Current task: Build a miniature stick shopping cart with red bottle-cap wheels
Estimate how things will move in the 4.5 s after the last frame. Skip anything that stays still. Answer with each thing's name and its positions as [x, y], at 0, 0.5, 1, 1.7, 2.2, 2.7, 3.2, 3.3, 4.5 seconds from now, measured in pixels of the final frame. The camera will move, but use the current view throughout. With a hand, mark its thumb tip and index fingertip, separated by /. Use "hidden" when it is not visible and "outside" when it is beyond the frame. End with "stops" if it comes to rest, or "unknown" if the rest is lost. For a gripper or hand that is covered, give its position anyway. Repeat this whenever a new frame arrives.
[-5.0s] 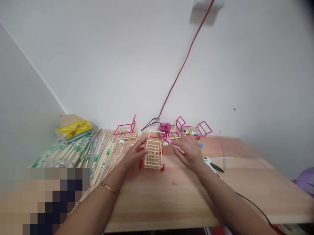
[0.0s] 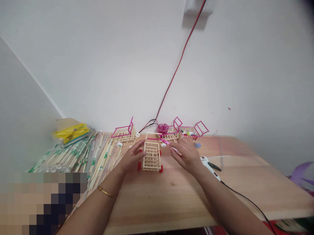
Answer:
pink and white paintbrush: [171, 146] [172, 142] [171, 145] [157, 143] [157, 144] [156, 144] stops
right hand: [172, 148]/[170, 146] [174, 145]/[171, 143] [172, 147]/[170, 145] [159, 146]/[155, 143] [158, 147]/[155, 145] [157, 146]/[154, 144] stops

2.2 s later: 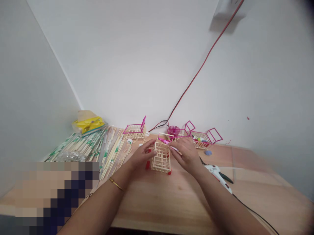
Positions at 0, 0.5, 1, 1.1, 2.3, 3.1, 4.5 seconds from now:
pink and white paintbrush: [170, 145] [169, 144] [168, 146] [169, 146] [167, 145] [167, 145] [180, 141]
right hand: [171, 148]/[168, 145] [170, 146]/[168, 145] [169, 148]/[167, 146] [169, 147]/[166, 146] [168, 146]/[166, 144] [168, 147]/[165, 145] [182, 145]/[180, 142]

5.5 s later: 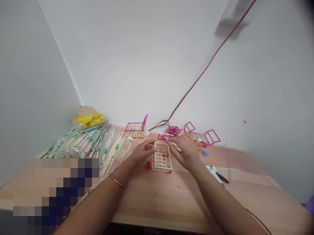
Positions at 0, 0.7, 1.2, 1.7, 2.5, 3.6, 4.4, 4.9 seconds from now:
pink and white paintbrush: [170, 142] [169, 142] [168, 143] [170, 143] [171, 142] [171, 143] [186, 142] [191, 148]
left hand: [158, 150]/[159, 142] [158, 150]/[159, 142] [158, 150]/[159, 142] [158, 150]/[159, 143] [158, 150]/[159, 143] [159, 149]/[160, 143] [158, 149]/[157, 142] [157, 150]/[152, 140]
right hand: [170, 143]/[168, 141] [169, 143]/[167, 141] [168, 144]/[165, 142] [171, 145]/[168, 143] [172, 143]/[169, 140] [171, 145]/[170, 142] [189, 148]/[187, 142] [186, 160]/[187, 150]

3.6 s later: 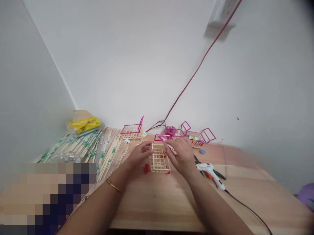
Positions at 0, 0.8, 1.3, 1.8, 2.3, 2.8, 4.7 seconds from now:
pink and white paintbrush: [167, 144] [182, 142] [188, 148] [179, 157] [188, 148] [179, 144] [198, 148]
left hand: [155, 151]/[157, 144] [155, 150]/[154, 143] [154, 152]/[149, 142] [154, 151]/[150, 141] [156, 156]/[149, 135] [162, 171]/[156, 141] unknown
right hand: [167, 146]/[166, 143] [185, 147]/[183, 142] [184, 160]/[183, 150] [172, 176]/[175, 159] [177, 164]/[183, 147] [172, 163]/[174, 146] [200, 156]/[198, 147]

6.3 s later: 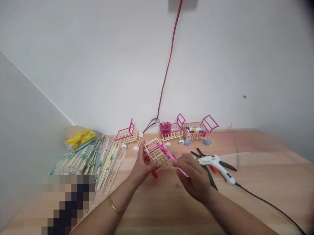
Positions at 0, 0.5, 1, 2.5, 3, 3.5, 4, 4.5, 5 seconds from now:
stick cart with red wheels: hidden hidden [152, 149] hidden hidden [157, 155] [157, 156] [158, 154] [153, 150]
pink and white paintbrush: [172, 158] [178, 153] [172, 158] [169, 160] [174, 155] [166, 162] [166, 160] [177, 152] [187, 133]
right hand: [179, 169]/[172, 162] [183, 165]/[179, 156] [181, 170]/[175, 162] [176, 171]/[170, 164] [180, 166]/[175, 159] [173, 174]/[167, 168] [174, 171]/[167, 165] [182, 165]/[176, 156] [190, 135]/[187, 130]

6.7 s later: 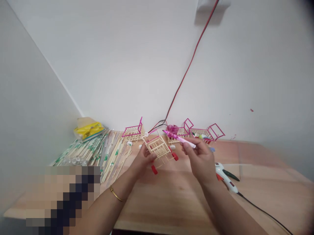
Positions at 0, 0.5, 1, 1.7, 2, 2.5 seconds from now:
pink and white paintbrush: [179, 138] [170, 144] [164, 148] [171, 146] [164, 151] [172, 149]
right hand: [184, 144]/[184, 140] [175, 150]/[175, 146] [170, 154]/[169, 150] [175, 152]/[174, 148] [169, 157]/[169, 154] [176, 153]/[175, 152]

